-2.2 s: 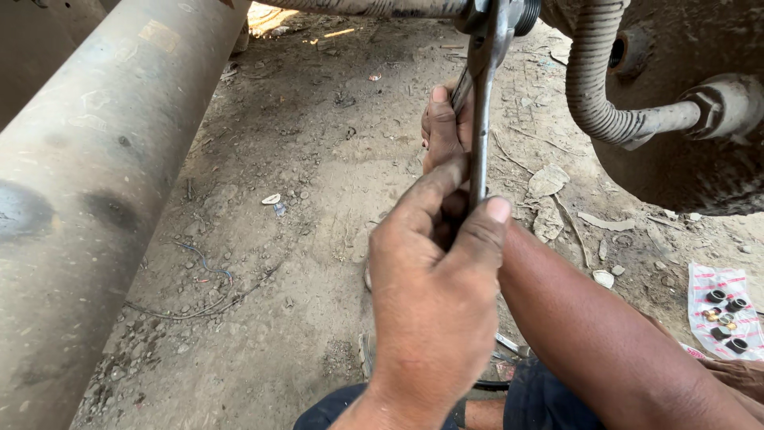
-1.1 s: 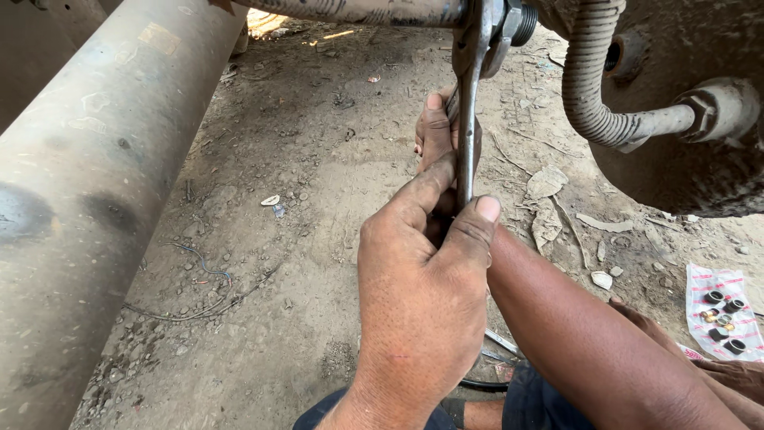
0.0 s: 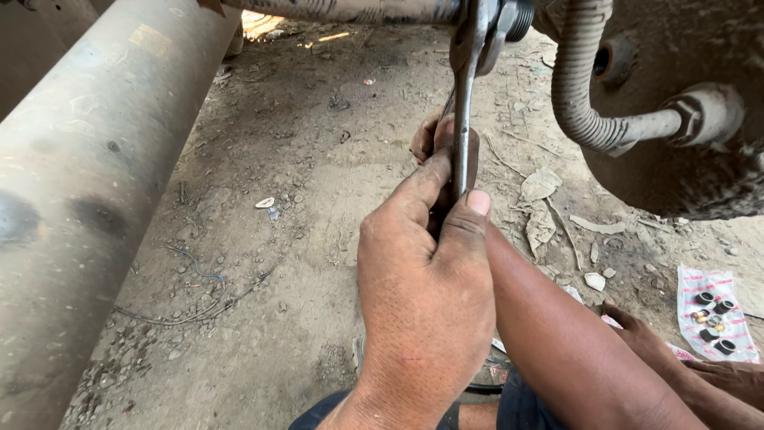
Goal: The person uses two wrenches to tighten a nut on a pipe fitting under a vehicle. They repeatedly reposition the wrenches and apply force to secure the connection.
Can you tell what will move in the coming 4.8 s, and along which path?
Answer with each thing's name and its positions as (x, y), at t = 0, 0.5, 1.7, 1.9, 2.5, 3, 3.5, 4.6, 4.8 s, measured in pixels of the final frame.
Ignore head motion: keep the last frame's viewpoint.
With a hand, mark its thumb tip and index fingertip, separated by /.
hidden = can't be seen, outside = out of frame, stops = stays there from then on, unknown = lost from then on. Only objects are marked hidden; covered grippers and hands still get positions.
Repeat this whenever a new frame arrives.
large open-end wrench: (462, 131) (463, 140) (456, 154) (458, 143) (450, 129) (417, 133) (452, 167) (438, 135) (438, 132)
smaller open-end wrench: (450, 105) (452, 110) (475, 113) (474, 109) (468, 116) (457, 155) (468, 135) stops
pipe fitting with hex nut: (482, 17) (482, 20) (497, 35) (498, 26) (487, 19) (471, 58) (479, 29) stops
left hand: (478, 202)/(476, 178) (477, 218)/(480, 224) (473, 229)/(451, 243) (468, 224)/(454, 228) (453, 183)/(452, 173) (440, 210)/(446, 264) (442, 256)/(448, 302) (432, 205)/(439, 235) (428, 191)/(444, 232)
right hand: (443, 132)/(429, 145) (450, 132)/(433, 146) (470, 125)/(438, 151) (470, 126)/(437, 156) (469, 144)/(430, 180) (458, 179)/(424, 221) (473, 157)/(439, 184) (474, 151)/(441, 188) (475, 149)/(448, 199)

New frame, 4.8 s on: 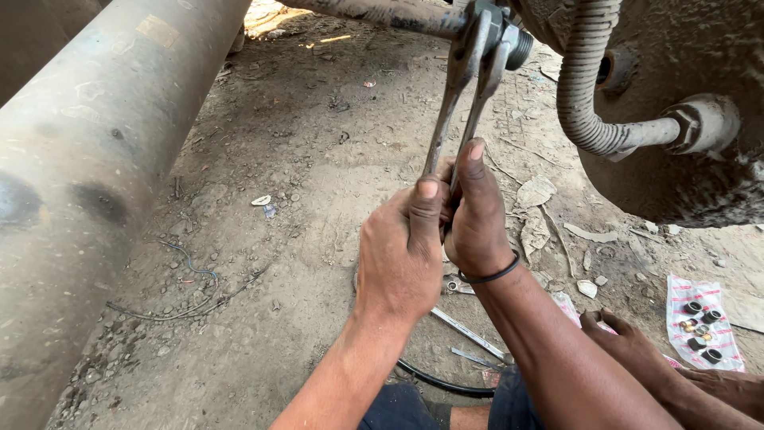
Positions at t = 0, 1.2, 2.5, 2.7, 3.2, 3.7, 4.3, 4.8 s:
large open-end wrench: (441, 134) (421, 119) (439, 141) (437, 126) (432, 136) (424, 126) (422, 154) (445, 155)
smaller open-end wrench: (468, 134) (471, 137) (452, 119) (455, 114) (447, 132) (443, 130) (449, 149) (460, 119)
pipe fitting with hex nut: (482, 30) (485, 22) (479, 17) (476, 21) (467, 31) (464, 31) (483, 24) (473, 26)
left hand: (430, 191)/(443, 234) (418, 160)/(411, 179) (440, 194)/(435, 198) (438, 171)/(428, 194) (395, 168)/(416, 223) (387, 155)/(415, 195) (389, 174)/(387, 215) (437, 217)/(431, 278)
right hand: (476, 152)/(447, 201) (488, 156)/(455, 214) (461, 126)/(418, 159) (457, 133)/(415, 163) (463, 130)/(424, 174) (459, 131)/(428, 172) (479, 135)/(440, 182) (478, 123)/(433, 171)

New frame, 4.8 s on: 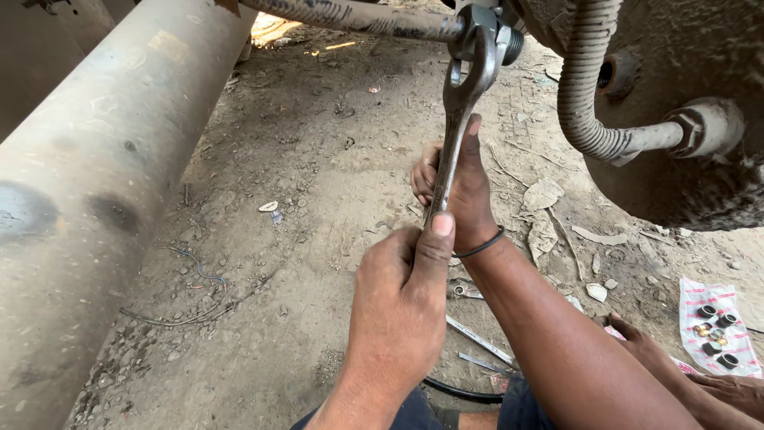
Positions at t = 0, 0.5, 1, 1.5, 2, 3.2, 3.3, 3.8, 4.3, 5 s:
large open-end wrench: (449, 161) (436, 148) (470, 155) (468, 135) (452, 136) (422, 203) (425, 201) (430, 181) (434, 163) (449, 144)
smaller open-end wrench: (463, 125) (454, 130) (446, 141) (448, 146) hidden (456, 354) stops
long offset ring wrench: (475, 338) (475, 338) (475, 338) (475, 338) (475, 338) (447, 253) (482, 227) (488, 155) (485, 116) (490, 108)
pipe fitting with hex nut: (475, 32) (478, 26) (476, 24) (471, 31) (485, 46) (461, 41) (461, 41) (461, 44) (458, 33) (461, 35)
left hand: (441, 222)/(436, 283) (422, 198)/(417, 234) (474, 208)/(484, 281) (473, 189)/(500, 248) (464, 181)/(473, 251) (442, 264)/(439, 283) (445, 262)/(439, 279) (448, 236)/(438, 278) (456, 210)/(446, 259) (483, 180)/(474, 242)
right hand: (482, 128)/(437, 176) (474, 131)/(431, 173) (461, 129)/(430, 175) (444, 154)/(435, 177) (426, 183)/(416, 191) (443, 272)/(457, 285) (448, 248)/(450, 275) (433, 196)/(424, 216) (418, 148)/(417, 149) (417, 153)/(417, 144)

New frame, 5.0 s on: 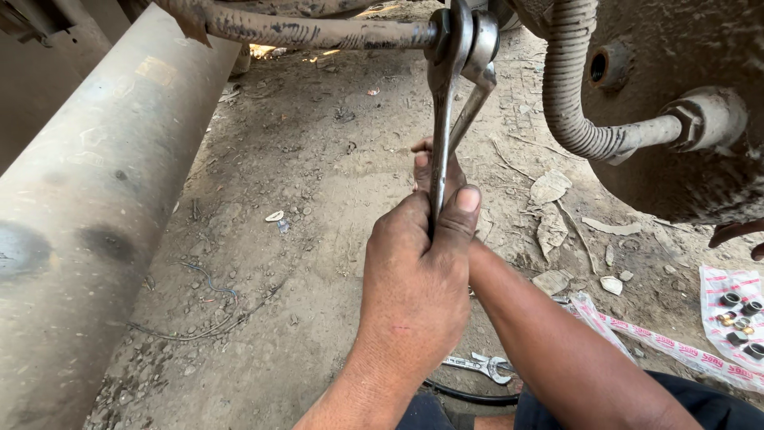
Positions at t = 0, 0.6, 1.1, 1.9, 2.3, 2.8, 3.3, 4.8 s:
large open-end wrench: (441, 149) (446, 162) (449, 169) (439, 143) (446, 156) (444, 149) (434, 140) (391, 106)
long offset ring wrench: (463, 122) (464, 149) (466, 156) (459, 160) (477, 174) (475, 168) (474, 185) (498, 223)
pipe fitting with hex nut: (448, 36) (452, 50) (459, 56) (457, 35) (465, 41) (458, 34) (452, 32) (449, 49)
left hand: (477, 184)/(472, 248) (485, 211)/(478, 272) (463, 253)/(450, 237) (435, 224)/(414, 182) (456, 230)/(443, 233) (458, 208)/(461, 240) (446, 199)/(442, 219) (387, 114)/(377, 112)
right hand: (414, 157)/(415, 147) (425, 220)/(417, 226) (404, 188)/(416, 208) (408, 247)/(411, 257) (424, 254)/(424, 252) (422, 266)/(425, 266) (425, 298)/(436, 315) (448, 383)/(498, 391)

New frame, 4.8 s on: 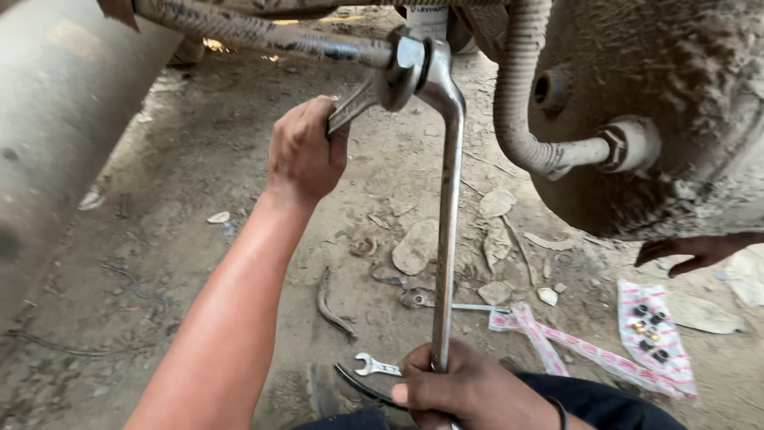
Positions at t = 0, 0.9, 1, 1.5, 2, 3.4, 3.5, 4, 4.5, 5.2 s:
large open-end wrench: (349, 110) (364, 162) (369, 188) (391, 195) (400, 169) (390, 151) (390, 150) (391, 139) (393, 137) (376, 157)
long offset ring wrench: (448, 233) (447, 211) (447, 195) (431, 139) (398, 167) (418, 140) (420, 143) (423, 147) (417, 123) (438, 174)
pipe fitting with hex nut: (407, 57) (443, 58) (440, 60) (436, 54) (421, 54) (416, 48) (417, 50) (421, 37) (412, 43) (429, 50)
left hand: (344, 118)/(334, 115) (356, 136)/(351, 140) (361, 173)/(350, 179) (394, 251)/(381, 296) (412, 215)/(404, 258) (400, 204)/(394, 228) (405, 204)/(391, 213) (394, 197)/(376, 204) (406, 194)/(391, 204) (365, 218)/(346, 239)
right hand: (392, 395)/(441, 401) (360, 310)/(386, 337) (369, 277)/(384, 302) (346, 180)/(362, 205) (336, 191)/(350, 211) (339, 190)/(349, 199) (344, 189)/(360, 209) (366, 185)/(362, 209) (375, 224)/(356, 239) (374, 218)/(374, 241)

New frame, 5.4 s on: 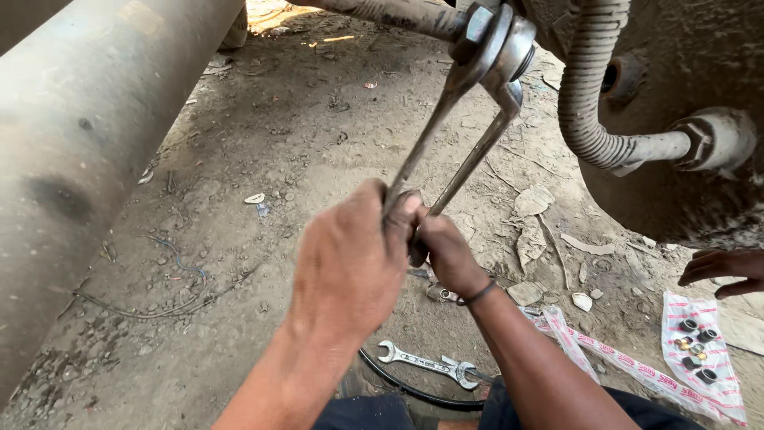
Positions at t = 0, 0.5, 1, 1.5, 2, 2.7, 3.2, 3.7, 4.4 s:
large open-end wrench: (421, 143) (425, 135) (442, 139) (432, 119) (433, 106) (429, 101) (434, 110) (433, 129) (440, 121)
long offset ring wrench: (470, 165) (489, 168) (485, 145) (481, 155) (472, 152) (468, 168) (479, 176) (475, 166) (480, 132)
pipe fitting with hex nut: (476, 32) (499, 24) (480, 14) (479, 14) (469, 12) (452, 9) outside (484, 20) (490, 15)
left hand: (419, 203)/(395, 229) (405, 199)/(370, 224) (444, 208)/(429, 228) (433, 184)/(412, 212) (437, 164)/(420, 183) (436, 148)/(422, 165) (438, 148)/(423, 172) (448, 162)/(421, 187) (481, 152)/(434, 181)
right hand: (414, 219)/(403, 238) (465, 221)/(430, 250) (451, 203)/(407, 216) (462, 215)/(412, 225) (456, 222)/(400, 235) (458, 243)/(432, 322) (470, 252)/(438, 322) (412, 254)/(403, 267) (383, 253)/(384, 248)

